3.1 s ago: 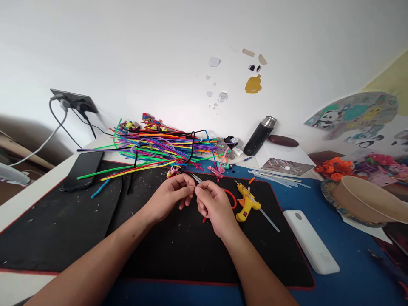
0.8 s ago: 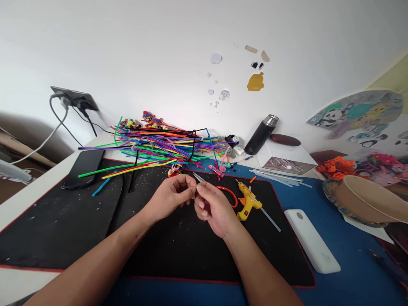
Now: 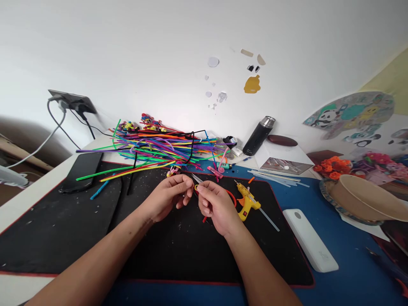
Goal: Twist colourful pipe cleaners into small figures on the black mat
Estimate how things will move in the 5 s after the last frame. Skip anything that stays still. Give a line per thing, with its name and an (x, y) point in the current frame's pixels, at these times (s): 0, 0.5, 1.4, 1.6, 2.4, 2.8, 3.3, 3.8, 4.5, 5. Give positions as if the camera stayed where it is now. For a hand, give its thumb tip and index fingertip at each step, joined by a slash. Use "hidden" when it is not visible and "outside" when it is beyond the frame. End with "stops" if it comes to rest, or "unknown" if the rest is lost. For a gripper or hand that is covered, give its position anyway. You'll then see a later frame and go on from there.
small yellow pipe cleaner ring: (196, 188) (195, 189) (195, 191) (195, 191) (195, 189) (195, 189) (195, 189) (194, 187) (193, 186) (193, 200)
left hand: (194, 181)/(191, 189) (197, 186)/(192, 191) (198, 188)/(193, 194) (197, 188)/(193, 195) (198, 186)/(192, 193) (196, 185)/(192, 191) (197, 187)/(191, 192) (196, 186)/(190, 192) (194, 184)/(188, 190) (189, 209)/(188, 212)

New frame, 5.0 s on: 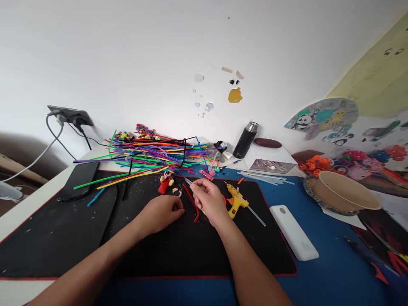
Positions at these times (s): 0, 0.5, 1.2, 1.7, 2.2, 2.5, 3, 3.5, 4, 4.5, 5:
small yellow pipe cleaner ring: (184, 200) (185, 212) stops
left hand: (181, 210)/(181, 213) (182, 210)/(181, 217) (183, 211)/(180, 216) (182, 208)/(184, 210) (183, 209)/(183, 211) (183, 209)/(183, 212) (182, 202)/(181, 207) (166, 150)/(165, 151) (173, 145)/(174, 144) (182, 143)/(183, 141) (194, 145)/(197, 147)
right hand: (191, 184)/(193, 188) (191, 184)/(193, 188) (189, 185)/(190, 190) (189, 186)/(190, 190) (188, 187)/(189, 191) (186, 188)/(188, 192) (185, 190)/(187, 193) (186, 191)/(185, 195) (183, 195)/(181, 198) (180, 198)/(178, 201) (184, 193)/(183, 195)

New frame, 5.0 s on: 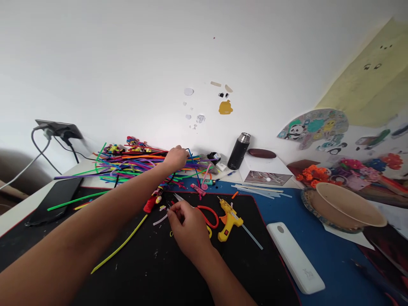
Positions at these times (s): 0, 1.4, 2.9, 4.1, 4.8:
left hand: (186, 157)/(189, 159) (188, 157)/(188, 157) (188, 146)/(189, 150) (190, 155)/(192, 153) (189, 151)/(193, 152)
right hand: (170, 213)/(168, 216) (169, 214)/(168, 216) (181, 200)/(180, 204) (173, 211)/(172, 214) (175, 208)/(174, 211)

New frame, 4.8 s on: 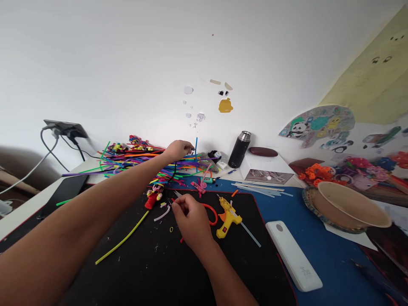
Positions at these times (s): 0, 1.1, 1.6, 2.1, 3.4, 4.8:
long blue pipe cleaner: hidden (200, 115) (167, 159) (126, 217) (96, 222) (108, 217)
left hand: (189, 150)/(194, 150) (196, 115)/(201, 116) (180, 177)/(187, 175) (173, 199)/(177, 197) (144, 174)/(147, 173) (154, 187)/(160, 184)
right hand: (174, 205)/(173, 208) (172, 207)/(171, 210) (182, 194)/(181, 198) (179, 195)/(180, 199) (182, 193)/(183, 198) (167, 189)/(173, 190)

